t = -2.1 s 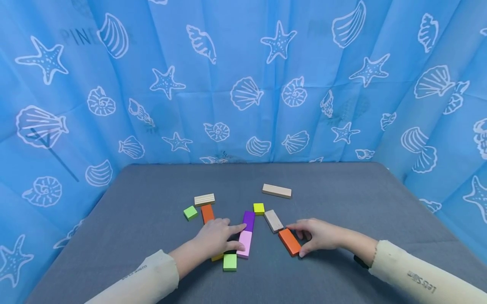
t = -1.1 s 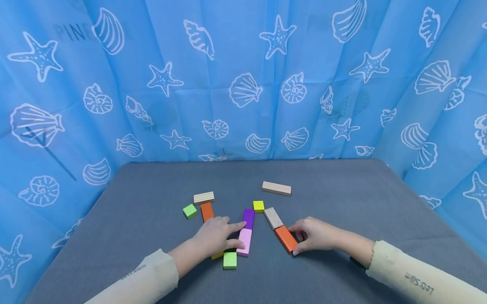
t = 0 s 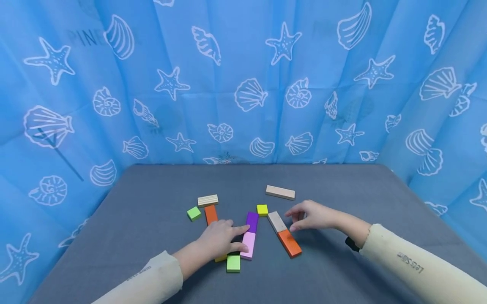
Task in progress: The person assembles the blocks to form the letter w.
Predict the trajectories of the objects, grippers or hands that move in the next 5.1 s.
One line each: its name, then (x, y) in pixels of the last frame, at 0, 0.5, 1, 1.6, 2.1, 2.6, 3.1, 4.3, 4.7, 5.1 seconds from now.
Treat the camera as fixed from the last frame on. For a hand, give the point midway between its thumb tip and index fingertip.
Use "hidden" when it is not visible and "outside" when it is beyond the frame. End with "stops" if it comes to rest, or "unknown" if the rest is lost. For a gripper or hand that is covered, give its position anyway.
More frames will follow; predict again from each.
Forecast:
green square block: (194, 214) (194, 214) (194, 214) (194, 214) (194, 214) (194, 214) (195, 214) (205, 210) (230, 211) (260, 217)
left hand: (254, 240) (255, 240) (255, 240) (255, 240) (231, 225) (195, 213) (197, 217) (209, 214) (233, 216) (263, 220)
right hand: (291, 224) (270, 203) (267, 201) (277, 207) (286, 226) (286, 228) (287, 229) (295, 222) (314, 224) (330, 227)

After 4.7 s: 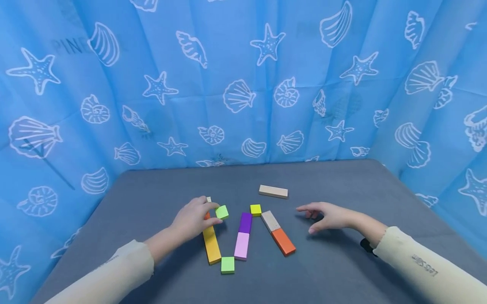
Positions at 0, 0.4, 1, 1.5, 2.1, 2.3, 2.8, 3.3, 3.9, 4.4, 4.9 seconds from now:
green square block: (221, 212) (252, 217) (284, 220) (288, 224) (288, 224) (294, 227) (306, 248) (304, 255) stops
left hand: (225, 217) (255, 220) (287, 223) (292, 223) (283, 233) stops
right hand: (306, 221) (322, 223) (324, 224) (311, 224) (296, 225) (300, 229) (312, 250) (312, 258) (310, 258) (310, 254) (308, 241)

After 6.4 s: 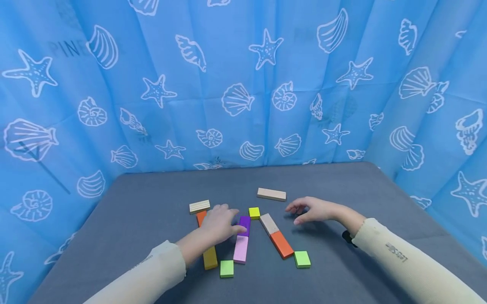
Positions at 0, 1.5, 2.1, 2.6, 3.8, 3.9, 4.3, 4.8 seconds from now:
long yellow block: (209, 256) (209, 256) (209, 247) (211, 247) (212, 244) (213, 244) (214, 244) (219, 234)
left hand: (247, 223) (211, 212) (211, 233) (212, 232) (213, 231) (213, 231) (213, 231) (232, 228)

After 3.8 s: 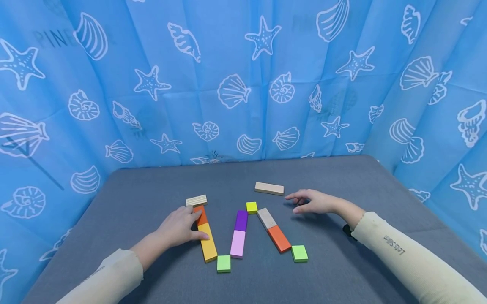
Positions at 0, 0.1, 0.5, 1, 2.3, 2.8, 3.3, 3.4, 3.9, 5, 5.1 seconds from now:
long plain wooden block: (269, 188) (269, 188) (269, 188) (269, 188) (272, 189) (295, 196) (307, 215) (306, 216) (307, 218) (313, 233) (313, 233)
left hand: (210, 227) (210, 226) (210, 227) (229, 224) (281, 231) stops
right hand: (293, 205) (293, 205) (293, 205) (293, 198) (287, 192) (306, 187) (314, 203) (313, 205) (313, 218) (316, 232) (316, 232)

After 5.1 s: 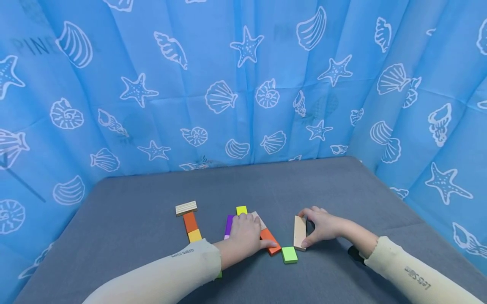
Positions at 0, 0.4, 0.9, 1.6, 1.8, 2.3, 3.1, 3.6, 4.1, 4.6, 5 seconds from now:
short striped wooden block: (186, 208) (186, 208) (186, 208) (186, 208) (186, 208) (186, 208) (186, 208) (186, 207) (208, 192) (241, 188) (269, 193)
left hand: (270, 233) (270, 234) (270, 233) (271, 235) (270, 234) (263, 234) (236, 257) (223, 253) (222, 250) (244, 242) (260, 234)
right hand: (304, 232) (304, 232) (304, 231) (303, 230) (304, 228) (283, 203) (204, 202) (199, 206) (220, 193) (252, 187) (277, 185)

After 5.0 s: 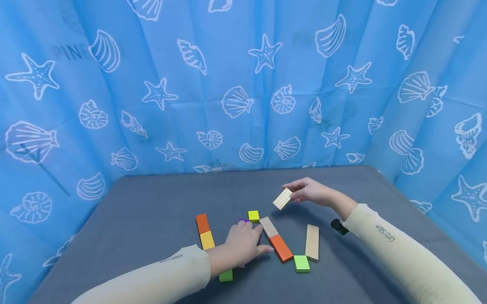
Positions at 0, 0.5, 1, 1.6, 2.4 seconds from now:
short striped wooden block: (282, 198) (310, 208) (314, 211) (315, 215) hidden
right hand: (290, 191) (314, 200) (317, 210) (319, 215) unknown

